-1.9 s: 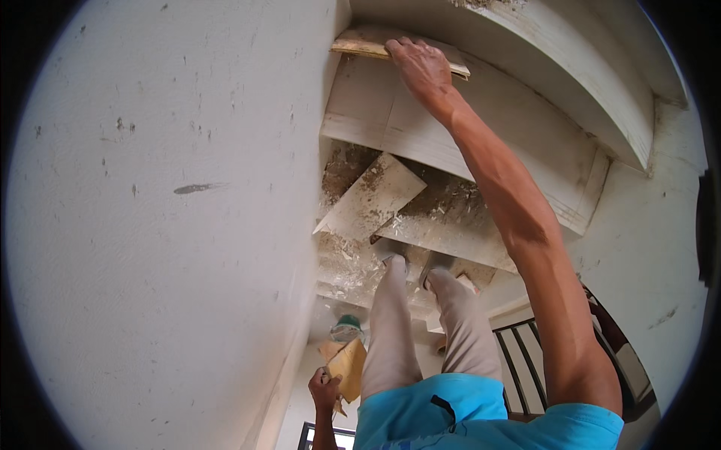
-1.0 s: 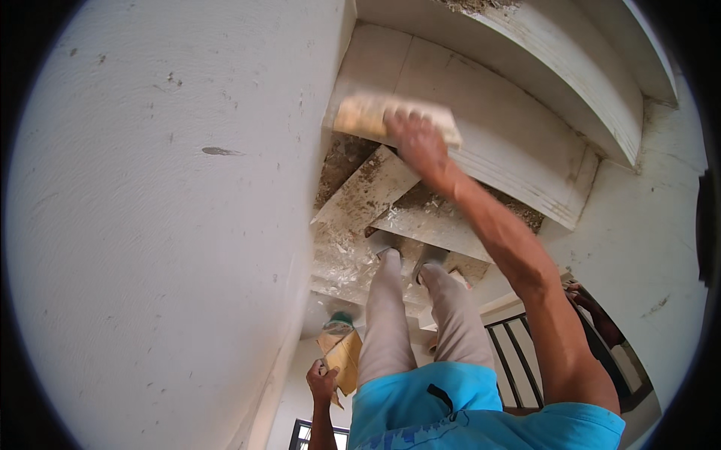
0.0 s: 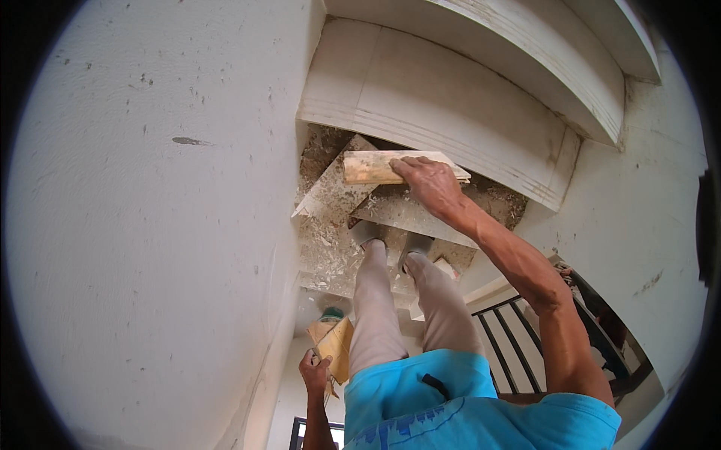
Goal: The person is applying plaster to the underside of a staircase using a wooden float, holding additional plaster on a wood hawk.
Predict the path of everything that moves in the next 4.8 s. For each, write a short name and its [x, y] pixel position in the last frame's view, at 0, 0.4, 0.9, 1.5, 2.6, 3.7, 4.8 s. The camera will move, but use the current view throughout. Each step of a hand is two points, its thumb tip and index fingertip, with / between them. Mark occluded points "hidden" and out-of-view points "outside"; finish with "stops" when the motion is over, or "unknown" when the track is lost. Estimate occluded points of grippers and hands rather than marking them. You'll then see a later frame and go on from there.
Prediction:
narrow wooden scraper board: [403, 166] [432, 134] [555, 167] [578, 168] [536, 152] [453, 205] [500, 259]
plywood piece with brown paper: [332, 348] [331, 350] [326, 350] [326, 351] [324, 359] [328, 355] [316, 283]
left hand: [329, 360]/[322, 354] [328, 362]/[320, 357] [322, 362]/[316, 356] [321, 364]/[317, 357] [320, 370]/[315, 363] [321, 366]/[312, 357] [304, 296]/[289, 276]
right hand: [410, 174]/[398, 162] [435, 142]/[429, 133] [554, 188]/[558, 171] [575, 174]/[577, 173] [536, 165]/[538, 148] [461, 224]/[452, 203] [498, 274]/[502, 271]

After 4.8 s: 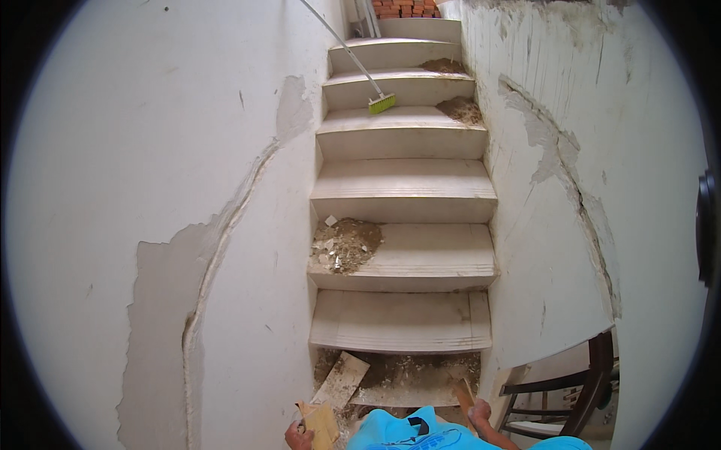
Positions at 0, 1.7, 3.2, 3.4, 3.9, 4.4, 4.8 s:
narrow wooden scraper board: [466, 399] outside outside outside outside [470, 443] [476, 417]
plywood piece with brown paper: [320, 425] [310, 394] [310, 402] [306, 401] [301, 406] [318, 385] [397, 409]
left hand: [311, 431]/[303, 420] [299, 395]/[298, 386] [299, 401]/[298, 397] [295, 400]/[294, 395] [289, 406]/[287, 403] [306, 391]/[300, 382] [386, 416]/[380, 409]
right hand: [470, 410]/[473, 407] outside outside outside outside [468, 449]/[473, 444] [475, 425]/[479, 420]

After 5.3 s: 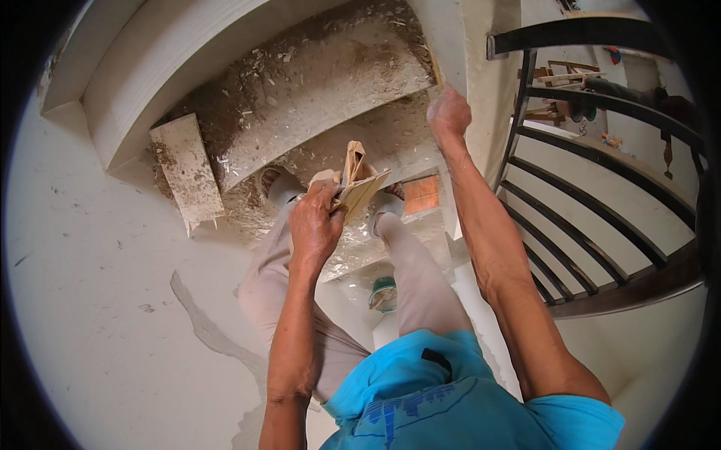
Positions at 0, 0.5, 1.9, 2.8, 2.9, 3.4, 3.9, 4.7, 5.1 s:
narrow wooden scraper board: [439, 85] [442, 83] [412, 68] [419, 30] [401, 26] [421, 22] [385, 32] [443, 67] [429, 47]
plywood piece with brown paper: [351, 191] [351, 190] [341, 212] [331, 201] [334, 200] [330, 202] stops
left hand: [341, 209]/[341, 187] [341, 207]/[339, 187] [344, 216]/[350, 203] [341, 210]/[346, 197] [342, 210]/[348, 197] [342, 210]/[348, 198] stops
right hand: [440, 98]/[442, 91] [446, 98]/[448, 91] [416, 88]/[415, 78] [417, 45]/[421, 43] [404, 43]/[407, 39] [419, 36]/[423, 34] [390, 44]/[392, 38] [448, 87]/[452, 78] [433, 62]/[433, 61]

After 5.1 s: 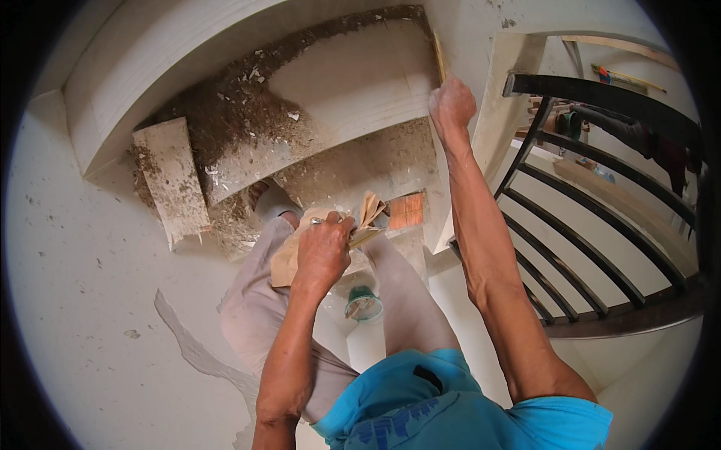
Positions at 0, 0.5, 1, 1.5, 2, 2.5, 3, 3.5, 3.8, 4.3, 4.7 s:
narrow wooden scraper board: [442, 72] [431, 70] [431, 40] [341, 64] [429, 42] [366, 53] [290, 82] [281, 98] [310, 125] [420, 91] [434, 74]
plywood piece with brown paper: [329, 232] [330, 233] [327, 231] [327, 235] [328, 232] [326, 232] [319, 240] [325, 243] stops
left hand: [340, 244]/[348, 231] [341, 244]/[349, 232] [339, 240]/[347, 229] [340, 245]/[348, 233] [342, 241]/[349, 231] [341, 241]/[349, 232] [343, 247]/[351, 236] [350, 248]/[356, 238] [361, 249]/[363, 243] [354, 251]/[364, 244] [353, 251]/[362, 243]
right hand: [443, 88]/[443, 87] [434, 94]/[436, 84] [434, 51]/[433, 52] [347, 73]/[343, 67] [433, 64]/[431, 44] [367, 62]/[368, 57] [298, 90]/[297, 86] [296, 114]/[289, 100] [318, 143]/[317, 130] [425, 117]/[423, 95] [435, 91]/[437, 88]

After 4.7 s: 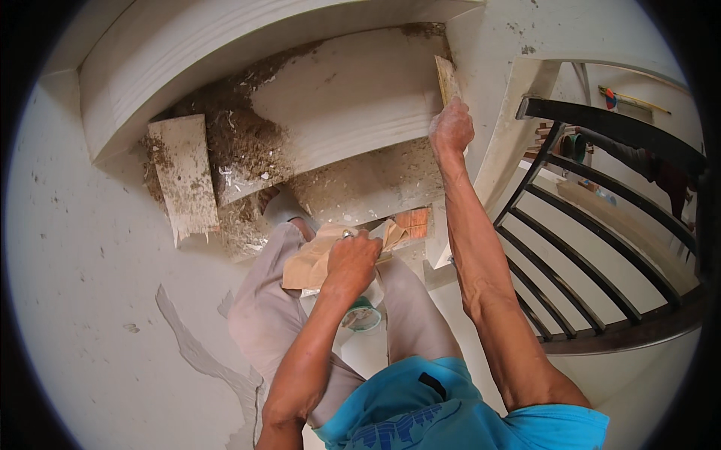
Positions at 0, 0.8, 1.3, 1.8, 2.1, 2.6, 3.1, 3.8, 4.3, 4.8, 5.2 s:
narrow wooden scraper board: [449, 92] [458, 82] [427, 82] [395, 69] [424, 69] [319, 102] [377, 73] [299, 94] [450, 59] [423, 62] [438, 51]
right hand: [449, 109]/[451, 106] [456, 99]/[458, 95] [431, 105]/[432, 89] [410, 80]/[408, 76] [432, 84]/[430, 76] [330, 117]/[330, 105] [380, 77]/[381, 73] [323, 105]/[310, 83] [450, 74]/[452, 73] [430, 70]/[430, 69] [440, 62]/[439, 61]

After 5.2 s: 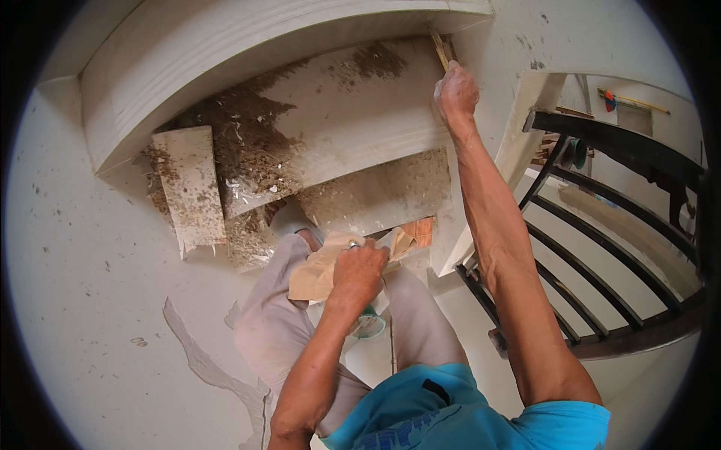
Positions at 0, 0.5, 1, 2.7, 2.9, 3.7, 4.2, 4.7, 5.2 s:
narrow wooden scraper board: [445, 63] [309, 122] [460, 76] [462, 92] [451, 80] [446, 67] [457, 74] [480, 122] [366, 105]
right hand: [448, 74]/[446, 72] [334, 128]/[320, 113] [459, 94]/[461, 89] [460, 109]/[464, 102] [451, 99]/[454, 93] [448, 81]/[452, 77] [462, 95]/[465, 92] [485, 145]/[489, 136] [392, 110]/[392, 105]

